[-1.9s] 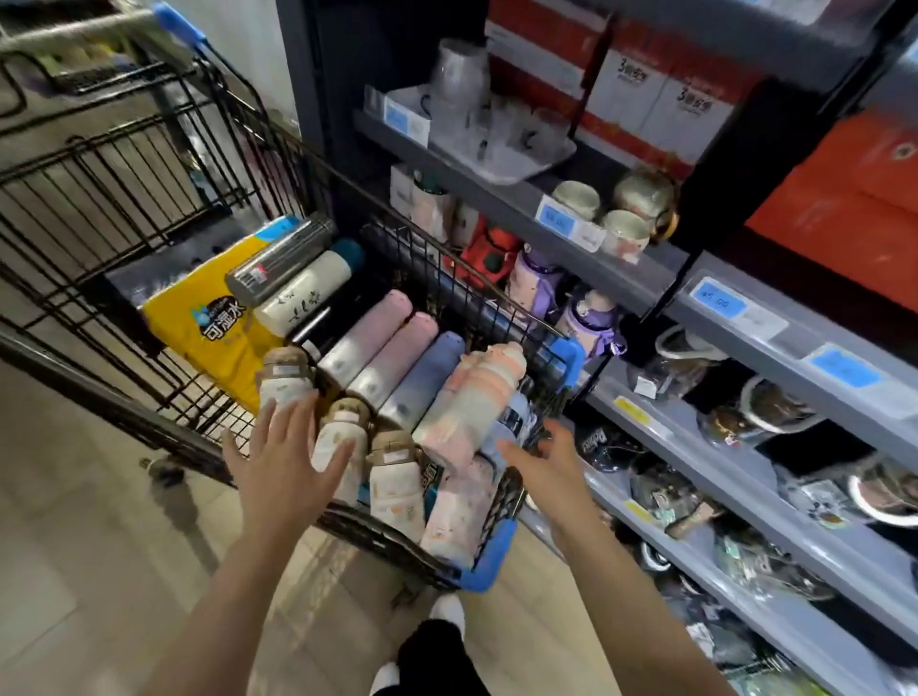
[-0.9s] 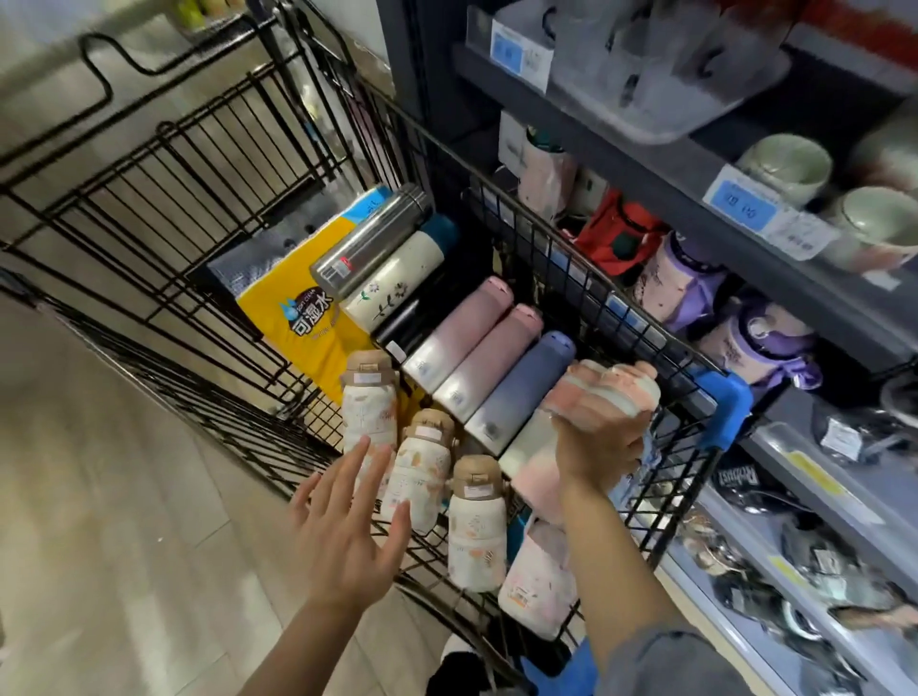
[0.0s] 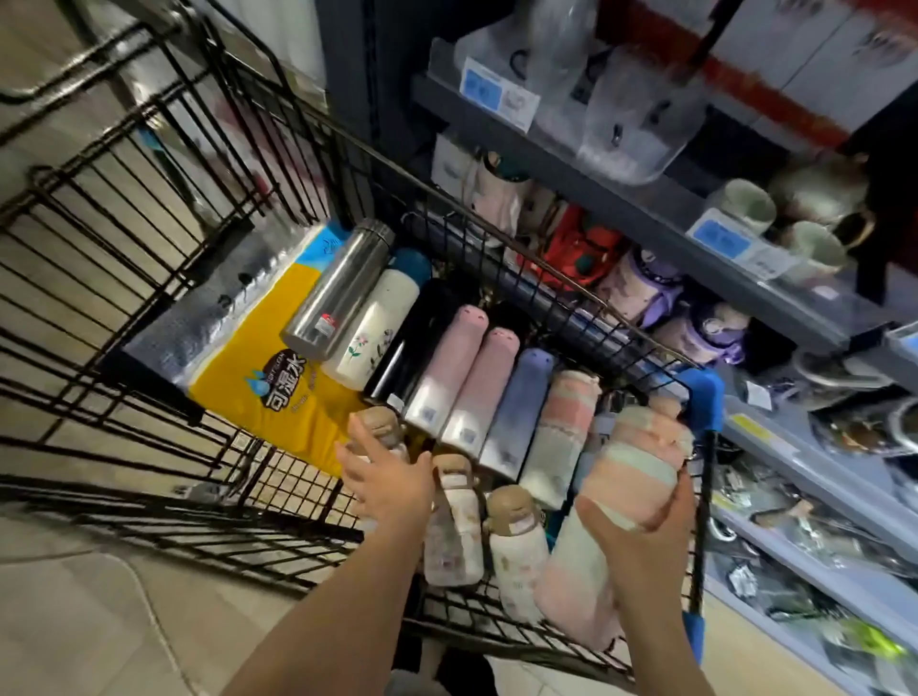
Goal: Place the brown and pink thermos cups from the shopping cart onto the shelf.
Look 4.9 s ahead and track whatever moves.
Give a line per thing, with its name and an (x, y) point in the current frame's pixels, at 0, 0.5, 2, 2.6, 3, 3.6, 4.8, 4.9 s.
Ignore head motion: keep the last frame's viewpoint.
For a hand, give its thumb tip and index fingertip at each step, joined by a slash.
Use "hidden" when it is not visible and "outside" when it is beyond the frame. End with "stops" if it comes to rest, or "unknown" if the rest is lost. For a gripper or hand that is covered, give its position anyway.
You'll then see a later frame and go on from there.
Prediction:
pink and white ribbed thermos: (614, 519) (633, 544) hidden hidden hidden hidden hidden hidden
left hand: (429, 451)/(350, 415) (398, 457)/(320, 410) unknown
right hand: (581, 497)/(677, 455) (600, 515)/(697, 481) unknown

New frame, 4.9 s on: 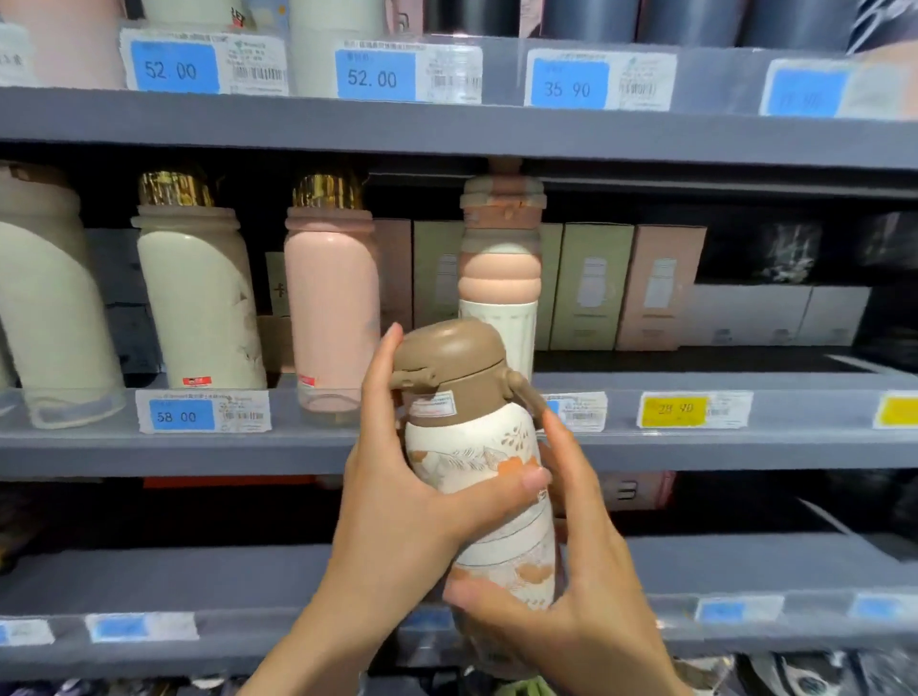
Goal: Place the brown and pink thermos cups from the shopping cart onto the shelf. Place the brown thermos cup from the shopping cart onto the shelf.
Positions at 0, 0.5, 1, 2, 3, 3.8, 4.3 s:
tall floral thermos with brown lid: (480, 488) (713, 419) (705, 306) (628, 313) (618, 303) stops
left hand: (552, 512)/(422, 316) (765, 451)/(664, 256) (522, 420)/(510, 375) (513, 416)/(511, 377) (301, 665)/(308, 605) unknown
right hand: (443, 624)/(530, 405) (646, 489)/(765, 346) (679, 274)/(705, 284) (599, 360)/(640, 292) (465, 471)/(479, 447) outside outside

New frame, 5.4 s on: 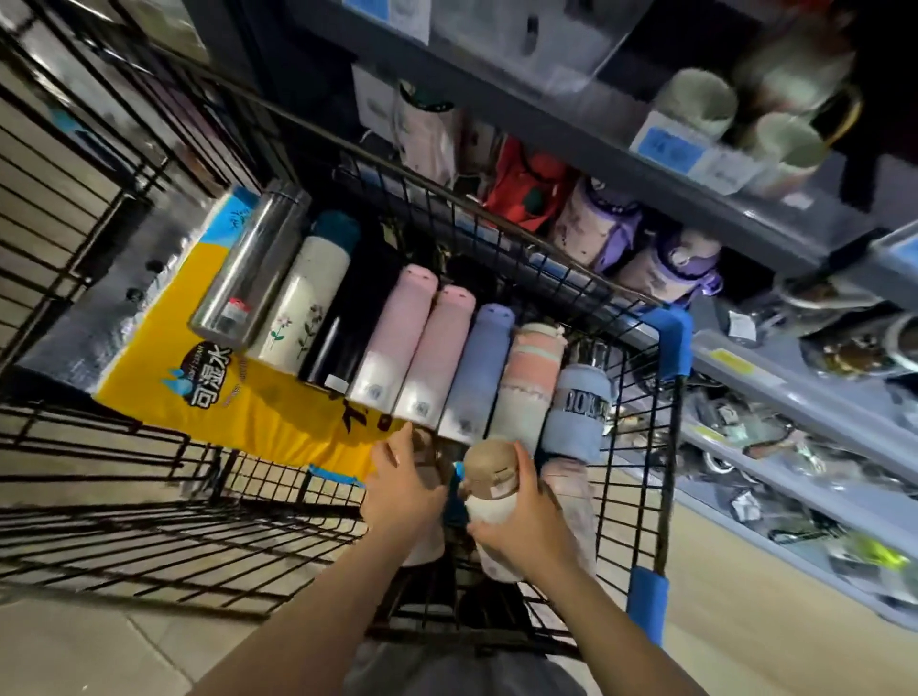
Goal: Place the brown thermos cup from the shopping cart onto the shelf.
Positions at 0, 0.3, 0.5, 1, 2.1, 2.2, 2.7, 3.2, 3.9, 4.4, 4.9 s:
short floral thermos with brown lid: (495, 505) (544, 494) (589, 509) outside hidden hidden hidden hidden hidden hidden hidden
short floral thermos with brown lid: (420, 495) (424, 494) (420, 492) (661, 599) hidden hidden hidden hidden hidden hidden hidden
left hand: (447, 482)/(407, 425) (452, 493)/(409, 423) (449, 491)/(401, 419) (716, 627)/(665, 496) unknown
right hand: (462, 522)/(516, 435) (506, 519)/(581, 431) (549, 528)/(617, 456) outside unknown

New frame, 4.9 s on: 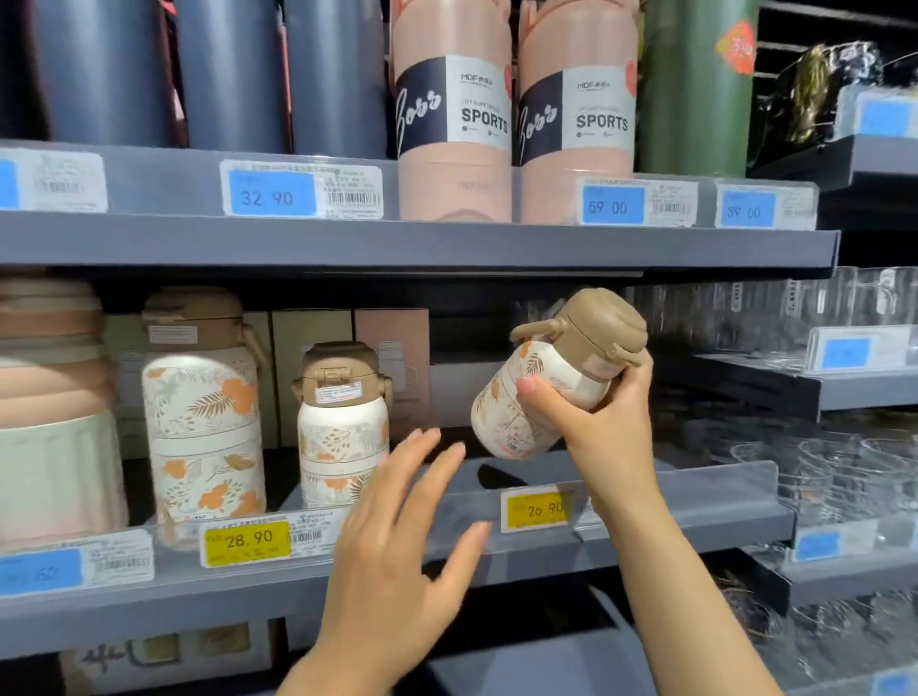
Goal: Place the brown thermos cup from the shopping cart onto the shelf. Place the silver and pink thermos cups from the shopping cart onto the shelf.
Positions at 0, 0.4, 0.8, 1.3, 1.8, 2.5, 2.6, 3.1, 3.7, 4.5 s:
short floral thermos with brown lid: (556, 376) (464, 423) stops
left hand: (486, 518)/(463, 437) (434, 558)/(422, 489) (431, 544)/(417, 484) (300, 677)/(317, 609) unknown
right hand: (520, 388)/(590, 326) (420, 427)/(480, 388) (424, 436)/(498, 366) (398, 578)/(419, 538) unknown

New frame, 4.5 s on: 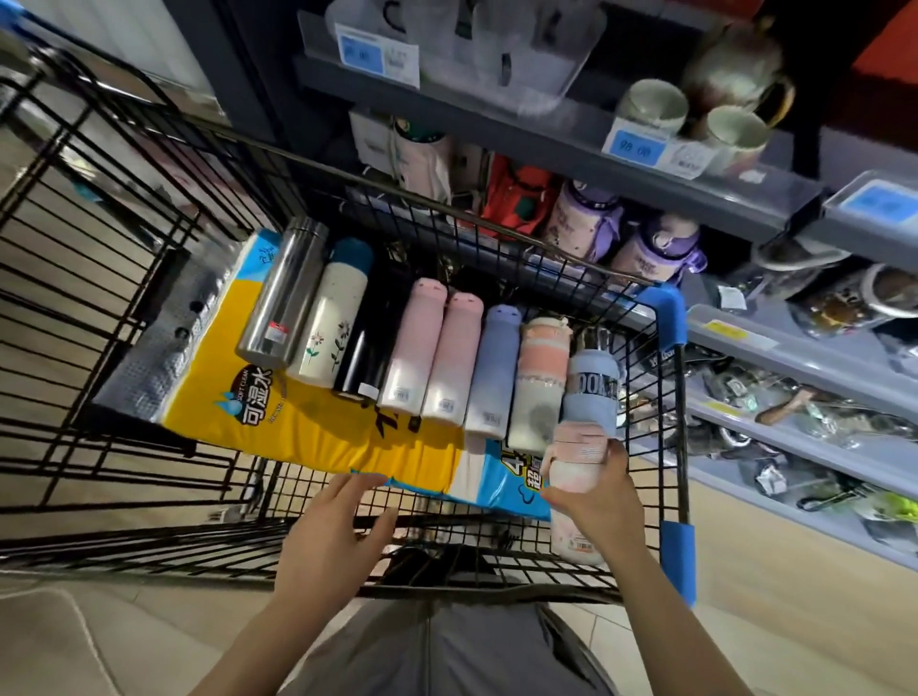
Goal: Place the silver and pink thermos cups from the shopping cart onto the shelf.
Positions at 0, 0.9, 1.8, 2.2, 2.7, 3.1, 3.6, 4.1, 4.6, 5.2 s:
short thermos with pink lid: (578, 485) (455, 432) (742, 593) outside hidden hidden hidden hidden hidden hidden
silver steel thermos: (283, 291) (293, 286) (497, 440) outside outside outside hidden hidden hidden hidden
left hand: (394, 507)/(386, 477) (316, 293)/(278, 242) (525, 475)/(501, 346) outside outside unknown
right hand: (542, 497)/(595, 452) (420, 449)/(491, 393) (646, 568)/(819, 569) outside unknown

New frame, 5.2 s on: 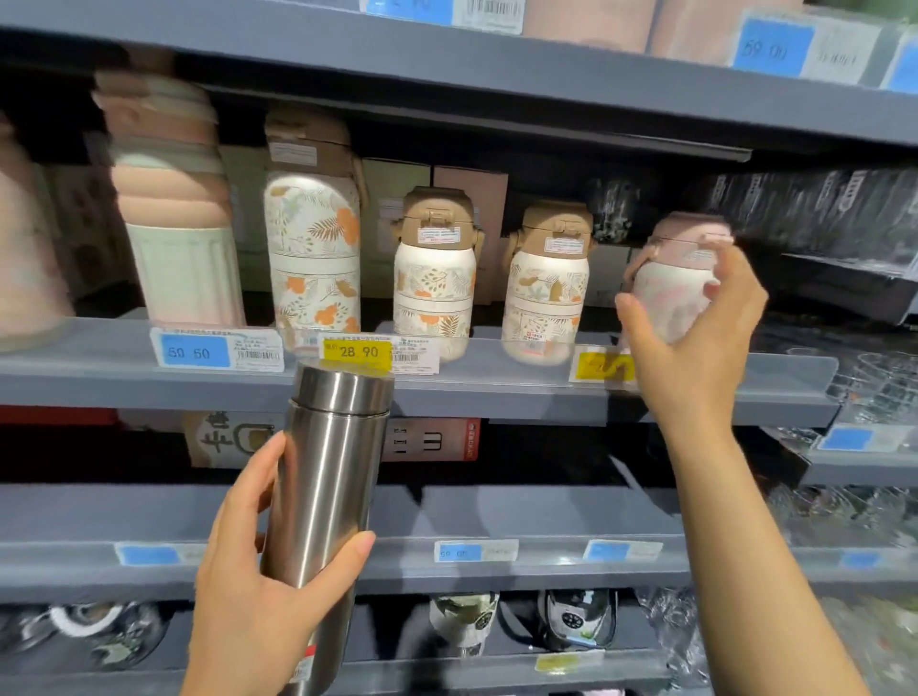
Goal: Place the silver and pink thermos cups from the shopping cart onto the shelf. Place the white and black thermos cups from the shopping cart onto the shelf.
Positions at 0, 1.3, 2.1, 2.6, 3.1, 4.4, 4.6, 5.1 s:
silver steel thermos: (323, 524) outside outside outside outside hidden hidden hidden
left hand: (402, 567)/(292, 450) outside outside outside outside outside outside outside
right hand: (625, 298)/(719, 245) outside outside outside outside outside outside outside

